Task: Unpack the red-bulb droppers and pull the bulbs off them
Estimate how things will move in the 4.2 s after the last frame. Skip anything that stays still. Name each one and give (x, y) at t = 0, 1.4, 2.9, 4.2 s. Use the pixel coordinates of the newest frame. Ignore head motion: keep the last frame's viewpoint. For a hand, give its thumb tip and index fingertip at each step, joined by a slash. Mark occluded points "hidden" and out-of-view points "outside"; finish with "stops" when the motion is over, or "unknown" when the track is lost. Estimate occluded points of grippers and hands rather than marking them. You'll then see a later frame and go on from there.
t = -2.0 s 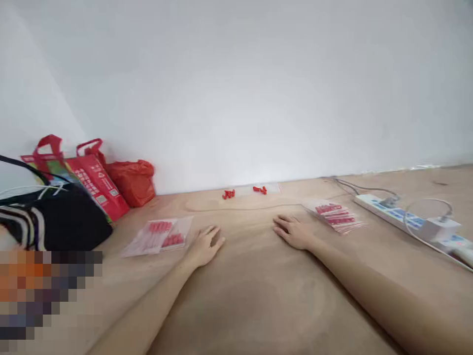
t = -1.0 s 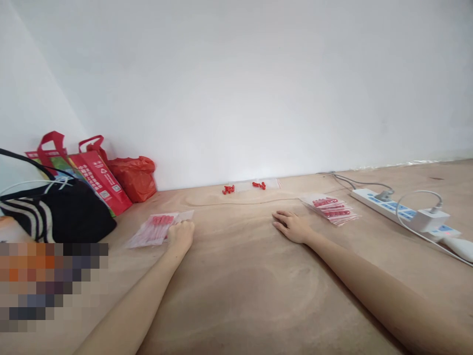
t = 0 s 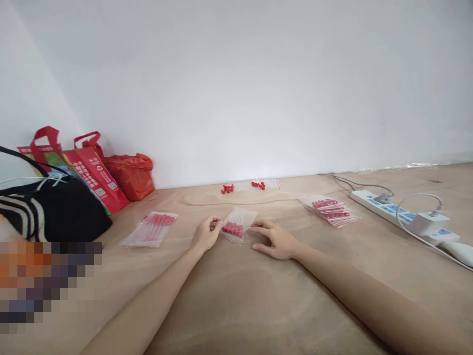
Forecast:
left hand: (221, 222)/(221, 223) (246, 238)/(248, 240) (243, 235)/(244, 240) (247, 235)/(247, 240)
right hand: (255, 248)/(248, 231) (259, 233)/(257, 236) (264, 234)/(257, 237) (260, 234)/(257, 238)

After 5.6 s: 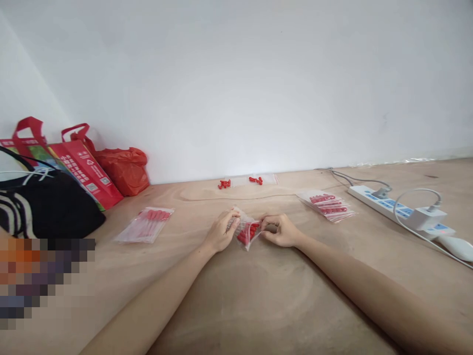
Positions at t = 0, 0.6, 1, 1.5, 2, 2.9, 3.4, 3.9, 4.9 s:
bunch of red-bulb droppers: hidden hidden hidden hidden (246, 230) (251, 224) (259, 224) (292, 202) (288, 205)
left hand: (238, 221)/(242, 218) (240, 241)/(242, 229) (240, 239)/(242, 227) (240, 240)/(242, 227) (241, 238)/(242, 228) (240, 236)/(239, 227) (239, 236)/(239, 227) (236, 233)/(235, 221) (236, 232)/(236, 223)
right hand: (263, 232)/(263, 235) (260, 233)/(249, 226) (256, 233)/(247, 226) (250, 232)/(246, 231) (251, 243)/(249, 235) (252, 227)/(252, 225) (262, 224)/(262, 217) (290, 202)/(293, 201) (281, 209)/(285, 205)

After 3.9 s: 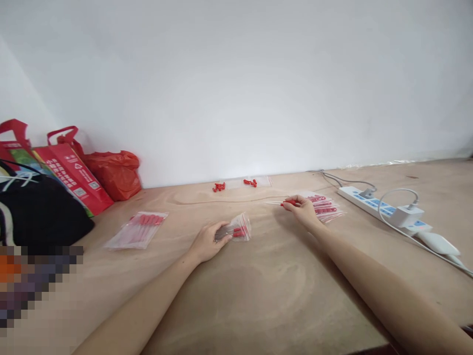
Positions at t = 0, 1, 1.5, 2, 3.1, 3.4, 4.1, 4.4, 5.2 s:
small clear zip bag: (234, 229) (235, 228) (236, 228) (231, 231) (233, 231) (220, 225) (190, 224) (183, 221) (179, 222)
bunch of red-bulb droppers: (234, 233) (235, 232) (236, 232) (234, 235) (255, 226) (276, 200) (272, 208) stops
left hand: (230, 236)/(230, 225) (230, 235)/(231, 226) (230, 234)/(231, 226) (231, 237)/(235, 226) (231, 238)/(233, 226) (217, 233)/(216, 230) (211, 221)/(210, 214) (202, 215)/(199, 210) (155, 220)/(134, 224)
right hand: (283, 204)/(286, 203) (275, 211)/(279, 207) (273, 212)/(275, 209) unknown

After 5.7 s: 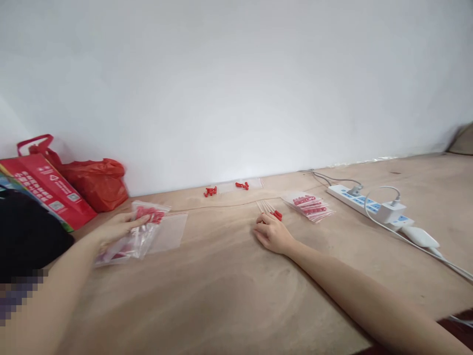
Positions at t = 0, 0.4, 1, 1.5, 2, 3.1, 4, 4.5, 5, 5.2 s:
clear zip bag: (139, 230) (227, 239) stops
bunch of red-bulb droppers: hidden hidden hidden hidden hidden hidden (241, 238) (248, 235) (275, 208) (274, 196)
left hand: (157, 213)/(154, 218) (239, 239)/(238, 234) (240, 235)/(249, 226) (246, 233)/(253, 237) (246, 237)/(246, 243) (230, 252)/(232, 233) (230, 251)/(232, 235) (228, 250)/(232, 237) stops
right hand: (257, 232)/(255, 235) (248, 234)/(245, 235) (256, 240)/(249, 237) (255, 238)/(252, 242) (257, 237)/(254, 243) (245, 254)/(245, 241) (247, 251)/(247, 240) (255, 239)/(256, 230) (276, 210)/(278, 207) (276, 198)/(277, 193)

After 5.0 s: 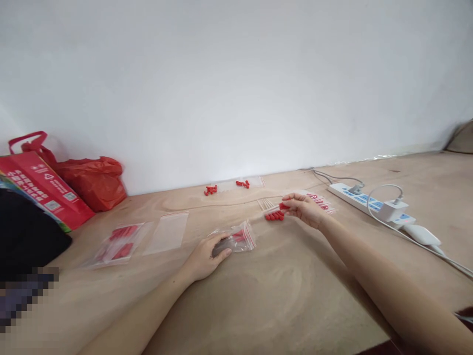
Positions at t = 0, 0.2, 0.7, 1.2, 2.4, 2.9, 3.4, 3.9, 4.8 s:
clear zip bag: (234, 240) (234, 239) (234, 239) (233, 239) (234, 239) (234, 240) (233, 240) (232, 239) (215, 241)
bunch of red-bulb droppers: (278, 207) (277, 195) (258, 208) (258, 207) (258, 214) stops
bunch of red-bulb droppers: (234, 238) (234, 237) (233, 238) (234, 238) (234, 239) (234, 239) (236, 241) (246, 234) (254, 215)
left hand: (230, 250)/(231, 236) (230, 250)/(232, 238) (229, 249)/(233, 238) (229, 250)/(233, 239) (229, 251)/(233, 239) (229, 250)/(233, 238) (230, 251)/(234, 239) (231, 255)/(234, 234) (204, 235)/(199, 227)
right hand: (279, 208)/(280, 206) (279, 196)/(279, 192) (257, 220)/(249, 214) (259, 222)/(255, 218) (257, 221)/(257, 218) (255, 231)/(255, 230) (244, 245)/(250, 238) (251, 239)/(249, 233) (259, 216)/(252, 215)

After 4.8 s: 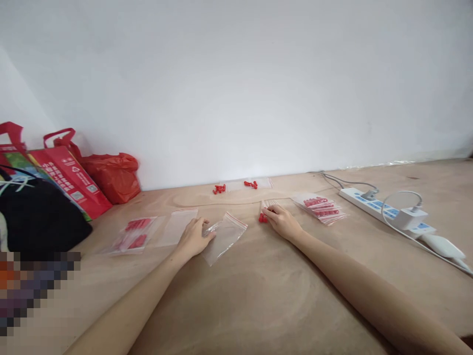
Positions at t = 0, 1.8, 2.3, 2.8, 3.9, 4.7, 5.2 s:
clear zip bag: (224, 237) (169, 228) stops
clear zip bag: (131, 235) (134, 233) (129, 234) (172, 218) (240, 234) stops
left hand: (213, 231)/(209, 223) (149, 225)/(125, 227) (132, 231)/(118, 237) (168, 218)/(165, 213) (250, 244)/(250, 224) (257, 231)/(261, 237) (253, 231)/(254, 238)
right hand: (267, 215)/(261, 215) (265, 222)/(261, 220) (266, 221)/(261, 219) (264, 225)/(259, 222) (253, 240)/(258, 235) (260, 239)/(263, 245) (265, 241)/(260, 240)

